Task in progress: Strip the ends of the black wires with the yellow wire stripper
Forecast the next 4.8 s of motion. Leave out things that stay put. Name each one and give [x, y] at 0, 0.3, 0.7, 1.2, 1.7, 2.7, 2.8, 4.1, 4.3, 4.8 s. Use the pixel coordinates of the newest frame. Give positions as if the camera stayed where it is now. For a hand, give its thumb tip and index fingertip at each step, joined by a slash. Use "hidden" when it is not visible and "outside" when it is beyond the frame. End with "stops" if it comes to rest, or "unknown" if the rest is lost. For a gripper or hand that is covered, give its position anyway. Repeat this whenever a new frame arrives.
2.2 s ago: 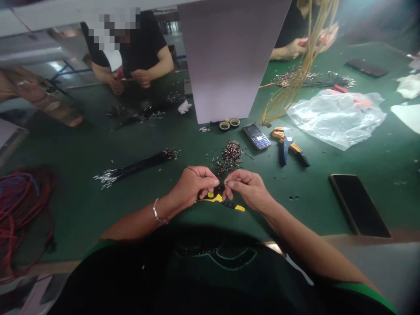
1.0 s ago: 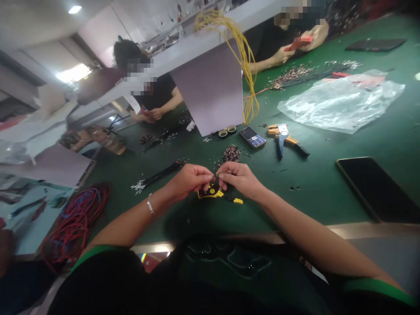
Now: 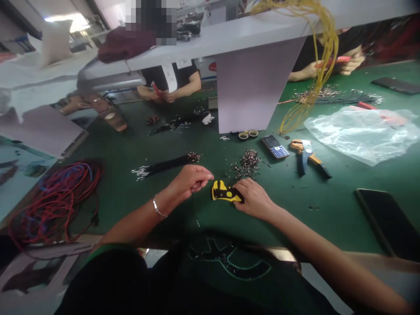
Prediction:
yellow and black wire stripper: [230, 195] [236, 187] [248, 177] [249, 175] [248, 179] [244, 183] stops
single thin black wire: [213, 178] [211, 173] [216, 167] [218, 167] [222, 169] stops
left hand: [212, 177]/[211, 180] [212, 172]/[209, 175] [214, 167]/[215, 169] [214, 167]/[217, 169] [219, 166]/[220, 171] [218, 172]/[220, 175] stops
right hand: [237, 200]/[232, 192] [240, 192]/[237, 184] [250, 190]/[239, 177] [251, 198]/[239, 180] [250, 202]/[236, 183] [244, 204]/[232, 188] [244, 204]/[232, 187] [240, 203]/[233, 191] [239, 202]/[235, 195] [237, 201]/[239, 198]

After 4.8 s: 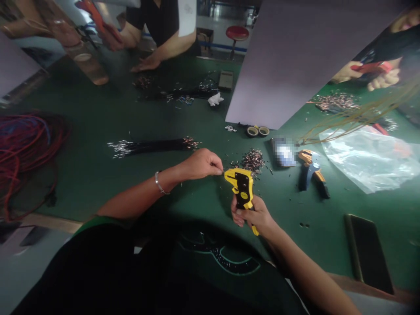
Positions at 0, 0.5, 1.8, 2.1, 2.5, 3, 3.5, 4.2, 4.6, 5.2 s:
yellow and black wire stripper: [243, 194] [258, 185] [237, 197] [236, 196] [237, 199] [285, 206] [248, 188] [243, 189] [265, 174] [267, 172]
single thin black wire: [222, 170] [215, 146] [217, 140] [218, 142] [219, 143] [199, 132] [204, 128] [202, 129] [207, 138] [210, 139]
left hand: [219, 172]/[220, 175] [213, 146]/[215, 150] [220, 154]/[220, 157] [219, 157]/[219, 158] [220, 155]/[220, 158] [211, 141]/[210, 144] [208, 136]/[210, 140] [207, 135]/[210, 138] [213, 141]/[215, 144] [215, 142]/[219, 146]
right hand: [234, 210]/[236, 206] [249, 206]/[248, 199] [235, 221]/[232, 213] [236, 222]/[232, 210] [236, 225]/[232, 213] [260, 228]/[259, 213] [239, 206]/[237, 192] [235, 205]/[234, 191] [247, 197]/[246, 175] [247, 194]/[248, 174]

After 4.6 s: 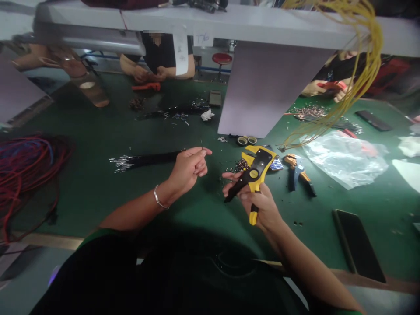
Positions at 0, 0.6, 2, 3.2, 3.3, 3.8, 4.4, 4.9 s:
yellow and black wire stripper: [254, 176] [255, 174] [245, 181] [237, 184] [236, 184] [235, 185] [229, 189] [229, 189]
single thin black wire: [204, 149] [206, 150] [204, 163] [210, 168] [210, 168] [211, 169] [215, 175] [216, 177]
left hand: [209, 152]/[211, 154] [211, 152]/[214, 155] [216, 170]/[217, 166] [220, 182]/[222, 178] [222, 182]/[223, 179] [224, 184]/[224, 181] [225, 188]/[225, 186] [226, 189]/[226, 185]
right hand: [241, 197]/[239, 178] [241, 194]/[240, 177] [237, 198]/[232, 182] [229, 202]/[225, 185] [228, 203]/[224, 186] [227, 203]/[224, 191] [231, 204]/[229, 185] [232, 202]/[231, 184]

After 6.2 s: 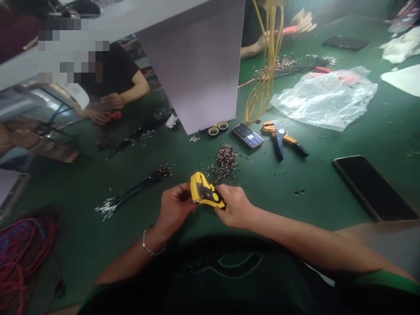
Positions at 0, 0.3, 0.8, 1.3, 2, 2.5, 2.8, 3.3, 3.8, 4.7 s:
yellow and black wire stripper: [209, 194] [209, 193] [210, 193] [209, 190] [218, 178] [214, 181] [216, 188] [214, 210] [225, 210] [264, 195]
single thin black wire: [187, 192] [187, 192] [188, 192] [189, 191] [190, 186] [174, 183] [187, 201] [175, 221] [182, 215] [220, 210]
left hand: [201, 202]/[198, 195] [202, 202]/[198, 196] [201, 201]/[198, 195] [200, 198]/[199, 195] [199, 189]/[196, 185] [189, 185]/[187, 182] [198, 201]/[195, 199] [177, 213]/[177, 214] [175, 221]/[178, 214] [218, 214]/[222, 216]
right hand: [220, 205]/[217, 201] [220, 205]/[218, 201] [219, 204]/[219, 202] [218, 200]/[218, 197] [218, 190]/[218, 188] [215, 198]/[213, 189] [212, 210]/[205, 194] [211, 227]/[202, 213] [225, 226]/[215, 216] [266, 217]/[253, 208]

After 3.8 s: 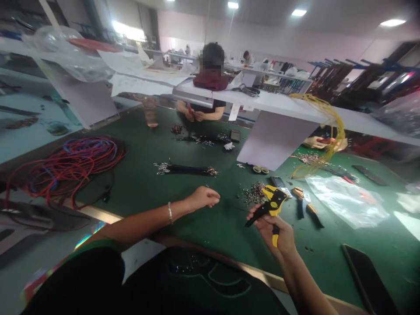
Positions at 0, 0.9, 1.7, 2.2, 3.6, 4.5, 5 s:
yellow and black wire stripper: [272, 207] [298, 216] [282, 220] [277, 222] [277, 194] [263, 204] [261, 206]
single thin black wire: [223, 200] [252, 214] [231, 198] [243, 190] [251, 193] [240, 173] [240, 177]
left hand: [218, 200]/[219, 198] [251, 215]/[250, 220] [233, 199]/[231, 201] [245, 195]/[243, 196] [250, 192]/[251, 194] [240, 169]/[241, 172] [241, 172]/[242, 176]
right hand: [266, 217]/[261, 208] [293, 230]/[287, 219] [276, 233]/[273, 222] [266, 240]/[262, 223] [271, 209]/[263, 194] [262, 223]/[248, 206] [260, 224]/[246, 209]

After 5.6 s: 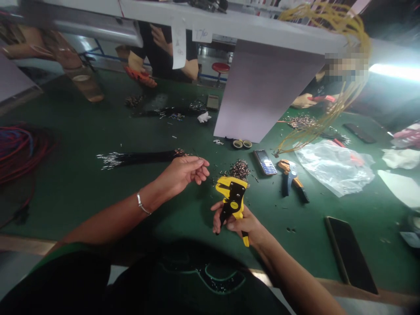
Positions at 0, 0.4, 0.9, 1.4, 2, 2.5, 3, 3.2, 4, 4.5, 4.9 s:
yellow and black wire stripper: [234, 204] [233, 205] [233, 207] [233, 207] [233, 208] [227, 212] [222, 217] [219, 222] [236, 206] [241, 203] [245, 203]
single thin black wire: [205, 168] [206, 169] [206, 170] [205, 169] [206, 168] [203, 166] [205, 159] [206, 160] [203, 162] [197, 164] [209, 182]
left hand: [205, 161]/[209, 166] [206, 163]/[209, 168] [206, 164]/[209, 169] [206, 165]/[209, 169] [207, 167]/[210, 171] [206, 166]/[212, 165] [209, 172]/[211, 175] [209, 174]/[211, 177] [204, 161]/[207, 164] [198, 169]/[205, 164] [206, 183]/[210, 185]
right hand: [229, 229]/[214, 208] [228, 229]/[214, 210] [228, 230]/[214, 212] [228, 231]/[216, 215] [227, 231]/[217, 219] [220, 233]/[216, 225] [221, 237]/[217, 232] [223, 238]/[220, 233] [232, 231]/[229, 226] [239, 229]/[234, 221] [243, 230]/[237, 224]

